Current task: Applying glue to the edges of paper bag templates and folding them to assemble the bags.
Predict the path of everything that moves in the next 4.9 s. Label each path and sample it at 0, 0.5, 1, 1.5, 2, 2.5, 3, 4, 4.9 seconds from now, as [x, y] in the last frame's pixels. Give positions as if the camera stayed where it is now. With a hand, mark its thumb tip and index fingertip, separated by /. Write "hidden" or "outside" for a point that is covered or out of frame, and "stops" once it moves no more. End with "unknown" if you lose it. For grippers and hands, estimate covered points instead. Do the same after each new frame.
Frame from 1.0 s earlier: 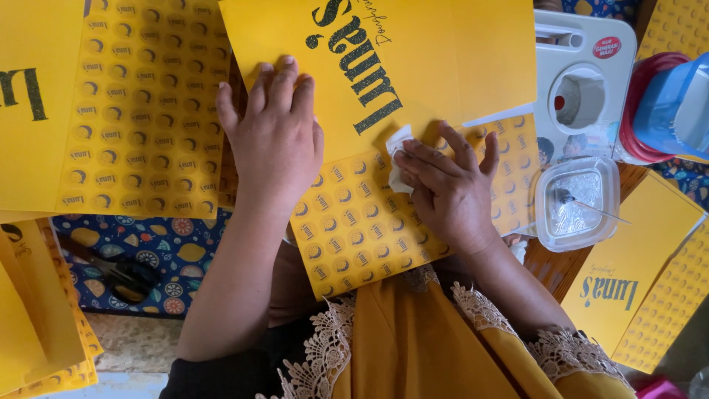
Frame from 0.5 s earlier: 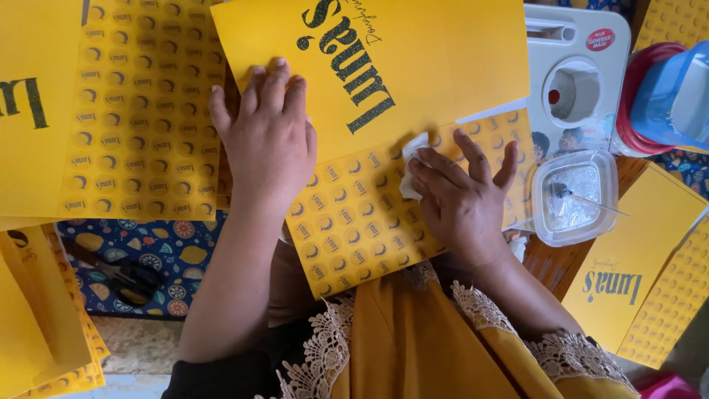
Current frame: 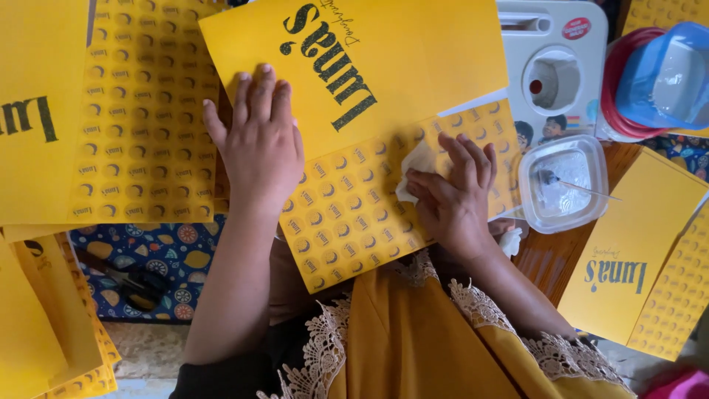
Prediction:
yellow Luna's paper bag template: [366, 109] [375, 120] [380, 138] [346, 167] [336, 201] [345, 232] [359, 252] [344, 317] [163, 254]
crumpled white tissue: [414, 172] [415, 171] [405, 180] [377, 196] [384, 241] [442, 227] [446, 227] [493, 266] [466, 212]
left hand: [290, 122]/[285, 87] [279, 132]/[225, 86] [280, 186]/[235, 150] [272, 224]/[256, 235] [241, 272]/[227, 271] [203, 359]/[213, 349] outside outside [58, 393]/[93, 317]
right hand: [415, 181]/[409, 177] [413, 184]/[415, 178] [408, 192]/[411, 188] [377, 211]/[382, 204] [390, 260]/[389, 254] [448, 241]/[449, 239] [451, 240]/[454, 240] [490, 288]/[497, 284] [466, 226]/[471, 224]

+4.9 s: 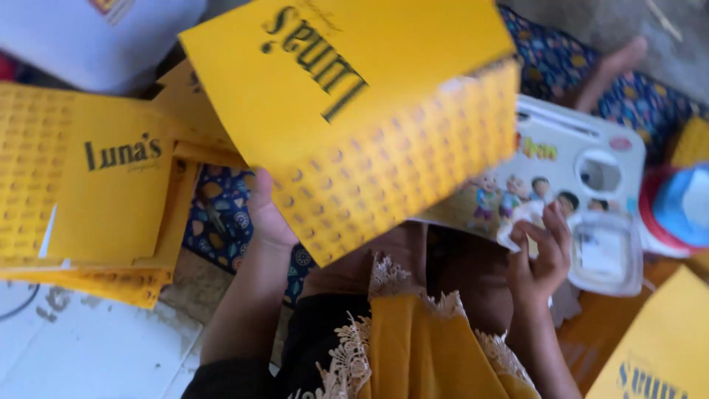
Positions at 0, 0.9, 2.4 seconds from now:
yellow Luna's paper bag template: [360, 111] [253, 59] hidden
crumpled white tissue: [516, 225] [499, 195] [522, 161]
left hand: [262, 165]/[300, 134] [282, 115]/[252, 99] [494, 187]/[501, 172]
right hand: [516, 230]/[521, 227] [503, 196]/[508, 194] [634, 328]/[683, 337]

